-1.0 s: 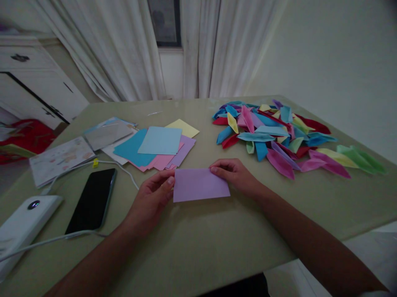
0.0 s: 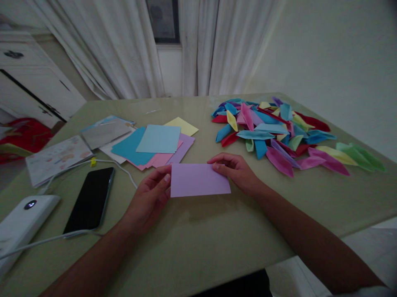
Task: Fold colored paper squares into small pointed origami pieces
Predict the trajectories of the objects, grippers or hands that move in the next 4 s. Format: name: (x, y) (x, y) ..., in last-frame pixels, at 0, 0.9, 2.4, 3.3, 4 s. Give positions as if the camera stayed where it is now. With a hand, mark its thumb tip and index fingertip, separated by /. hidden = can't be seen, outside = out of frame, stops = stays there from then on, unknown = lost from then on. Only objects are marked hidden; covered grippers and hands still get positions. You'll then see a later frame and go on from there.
purple paper square: (198, 180) (199, 183) (190, 172) (190, 174) (193, 175)
left hand: (174, 175)/(173, 169) (176, 181)/(164, 185) (177, 180)/(170, 158) (183, 188)/(187, 183) (178, 195)/(186, 188)
right hand: (210, 166)/(208, 164) (207, 170)/(206, 168) (210, 181)/(204, 183) (207, 178)/(212, 179) (212, 175)/(217, 176)

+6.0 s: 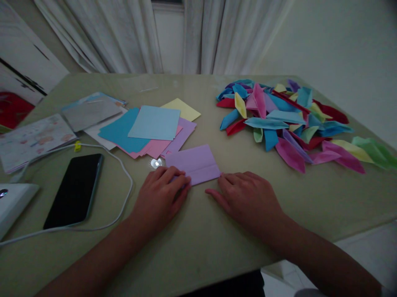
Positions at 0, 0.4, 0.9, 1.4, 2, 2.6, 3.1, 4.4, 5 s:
purple paper square: (193, 166) (192, 166) (199, 177) (203, 184) (194, 173) (195, 174) (199, 179) (201, 176) (199, 172)
left hand: (187, 185)/(189, 181) (173, 188)/(191, 179) (191, 205)/(200, 192) (183, 199)/(198, 188) (184, 187)/(188, 188) (181, 179)/(186, 179) (187, 192)/(192, 192) (190, 198)/(194, 190) (191, 199)/(194, 190)
right hand: (206, 193)/(219, 191) (210, 190)/(217, 183) (203, 183)/(209, 162) (211, 174)/(199, 168) (202, 182)/(201, 181) (211, 175)/(211, 179) (216, 190)/(213, 188) (215, 172)/(223, 171) (195, 216)/(197, 183)

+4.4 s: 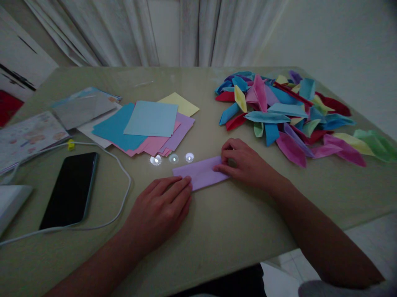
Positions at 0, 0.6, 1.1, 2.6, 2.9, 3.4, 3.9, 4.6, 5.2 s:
purple paper square: (200, 173) (198, 169) (200, 172) (198, 189) (198, 188) (198, 175) (210, 141) (200, 166) (201, 169)
left hand: (189, 196)/(194, 187) (191, 197)/(194, 187) (183, 190)/(189, 186) (184, 189)/(194, 181) (181, 189)/(191, 188) (179, 178)/(184, 190) (167, 159)/(172, 158) (174, 174)/(167, 162) (187, 181)/(182, 158)
right hand: (215, 168)/(223, 167) (195, 214)/(197, 181) (211, 182)/(216, 173) (204, 184)/(200, 184) (204, 187)/(203, 185) (218, 169)/(211, 176) (225, 147)/(228, 160) (213, 159)/(215, 171) (216, 155)/(208, 155)

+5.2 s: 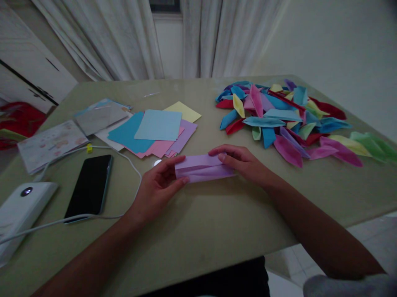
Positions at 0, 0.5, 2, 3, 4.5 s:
purple paper square: (203, 168) (202, 168) (193, 163) (191, 160) (190, 168)
left hand: (191, 179)/(186, 158) (188, 183)/(185, 151) (194, 188)/(199, 188) (188, 181)/(185, 183) (192, 196)/(205, 184)
right hand: (217, 155)/(210, 156) (214, 162)/(209, 156) (213, 166)/(205, 164) (205, 194)/(198, 189) (211, 169)/(207, 160)

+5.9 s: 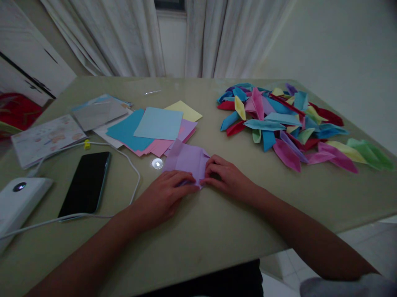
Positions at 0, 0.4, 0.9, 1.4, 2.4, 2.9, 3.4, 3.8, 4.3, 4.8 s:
purple paper square: (188, 164) (187, 164) (188, 164) (188, 164) (197, 167) stops
left hand: (181, 192)/(201, 188) (182, 194)/(201, 190) (180, 195)/(200, 191) (180, 198)/(201, 191) (192, 192)/(193, 191) (193, 192)/(192, 192) (191, 192)/(190, 193) (191, 193)/(191, 192) (189, 192)/(193, 195) (183, 180)/(187, 177)
right hand: (201, 182)/(207, 181) (200, 181)/(207, 180) (201, 185)/(206, 177) (204, 175)/(205, 155) (203, 202)/(201, 195) (199, 195)/(199, 193) (202, 201)/(200, 200) (202, 207)/(202, 203) (203, 206)/(209, 205) (203, 202)/(206, 199)

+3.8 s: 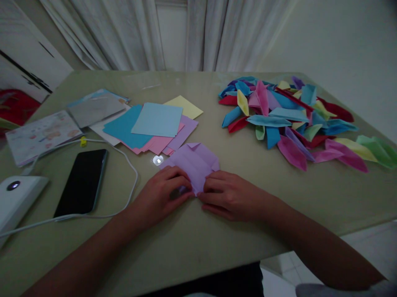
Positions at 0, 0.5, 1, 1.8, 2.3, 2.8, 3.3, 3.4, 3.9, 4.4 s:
left hand: (190, 192)/(190, 191) (188, 191)/(193, 194) (183, 178)/(187, 176) (171, 179)/(187, 178) (190, 187)/(191, 181) (194, 191)/(190, 182) (195, 192)/(192, 181) (195, 192)/(192, 180) (198, 189)/(192, 179) (199, 190)/(191, 179)
right hand: (202, 207)/(202, 202) (203, 205)/(210, 204) (203, 202)/(206, 198) (216, 167)/(211, 169) (207, 193)/(204, 194) (204, 189)/(208, 188) (204, 186)/(209, 185) stops

